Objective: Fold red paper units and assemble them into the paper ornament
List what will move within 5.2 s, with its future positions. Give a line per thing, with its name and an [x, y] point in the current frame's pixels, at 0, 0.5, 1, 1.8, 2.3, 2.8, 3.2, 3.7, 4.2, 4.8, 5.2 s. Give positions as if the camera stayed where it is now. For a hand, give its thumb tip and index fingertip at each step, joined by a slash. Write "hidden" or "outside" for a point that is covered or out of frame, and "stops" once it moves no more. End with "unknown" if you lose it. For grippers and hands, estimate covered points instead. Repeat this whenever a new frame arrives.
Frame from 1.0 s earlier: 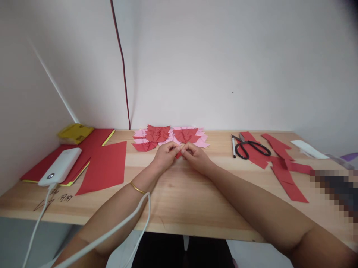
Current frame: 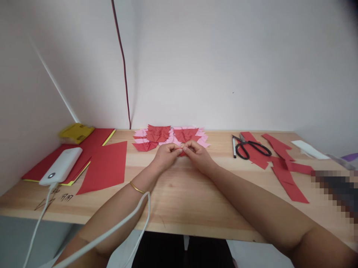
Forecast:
left hand: [184, 150]/[182, 153] [182, 148]/[182, 154] [181, 147]/[178, 150] [181, 147]/[179, 151] [181, 147]/[176, 152] [183, 150]/[182, 154] [179, 144]/[178, 149] [181, 148]/[179, 153] [181, 143]/[180, 150] [183, 148]/[181, 152] [183, 149]/[179, 153]

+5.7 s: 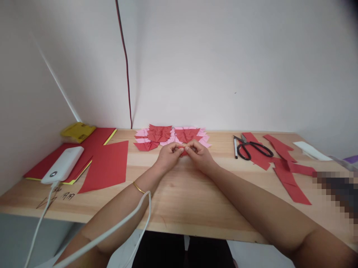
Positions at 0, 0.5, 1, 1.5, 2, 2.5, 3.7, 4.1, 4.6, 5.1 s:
small folded red paper unit: [183, 153] [183, 152] [181, 151] [181, 151] [181, 151] [183, 151] [182, 148] [181, 152] [182, 151] [183, 145]
left hand: [184, 149]/[184, 151] [183, 148]/[181, 151] [183, 146]/[181, 149] [182, 145]/[182, 147] [182, 145]/[179, 151] [183, 148]/[181, 151] [181, 146]/[180, 150] [184, 147]/[182, 150] [184, 147]/[181, 148] [182, 145]/[178, 147]

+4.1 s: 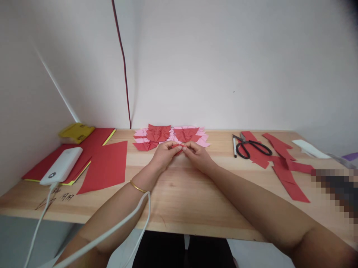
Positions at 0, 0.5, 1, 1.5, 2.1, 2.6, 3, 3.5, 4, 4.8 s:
left hand: [183, 147]/[181, 149] [183, 147]/[180, 147] [182, 144]/[177, 146] [183, 144]/[179, 146] [183, 145]/[177, 149] [183, 146]/[175, 151] [180, 144]/[176, 147] [181, 144]/[179, 141] [182, 145]/[181, 144] [178, 141]/[178, 141]
right hand: [184, 149]/[184, 151] [185, 147]/[186, 151] [186, 145]/[188, 150] [183, 150]/[185, 149] [185, 148]/[184, 148] [189, 142]/[190, 146] [185, 146]/[186, 149] [186, 146]/[187, 151] [182, 150]/[182, 149] [184, 148]/[186, 152]

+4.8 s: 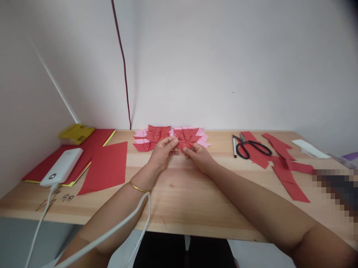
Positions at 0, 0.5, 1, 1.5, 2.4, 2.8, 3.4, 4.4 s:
small folded red paper unit: [183, 146] [181, 144] [180, 141] [181, 145] [176, 142] [172, 143] [172, 144] [176, 148]
white pen with black ends: [234, 147] [234, 147] [234, 147] [234, 147] [234, 147] [232, 146] [230, 144] [201, 159]
left hand: [178, 141]/[178, 142] [179, 143]/[175, 146] [174, 142]/[169, 144] [179, 145]/[172, 146] [175, 142]/[167, 144] [175, 143]/[168, 144] [177, 144]/[168, 145] [187, 151]/[184, 154]
right hand: [183, 149]/[186, 152] [186, 144]/[187, 147] [189, 142]/[190, 144] [187, 143]/[189, 147] [193, 142]/[194, 145] [228, 138]/[231, 137] [229, 143]/[230, 142] [192, 149]/[187, 146]

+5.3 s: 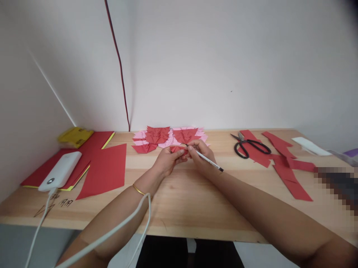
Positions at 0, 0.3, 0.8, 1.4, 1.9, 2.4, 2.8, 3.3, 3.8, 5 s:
right hand: [189, 148]/[188, 147] [188, 148]/[187, 148] [187, 151]/[185, 151] stops

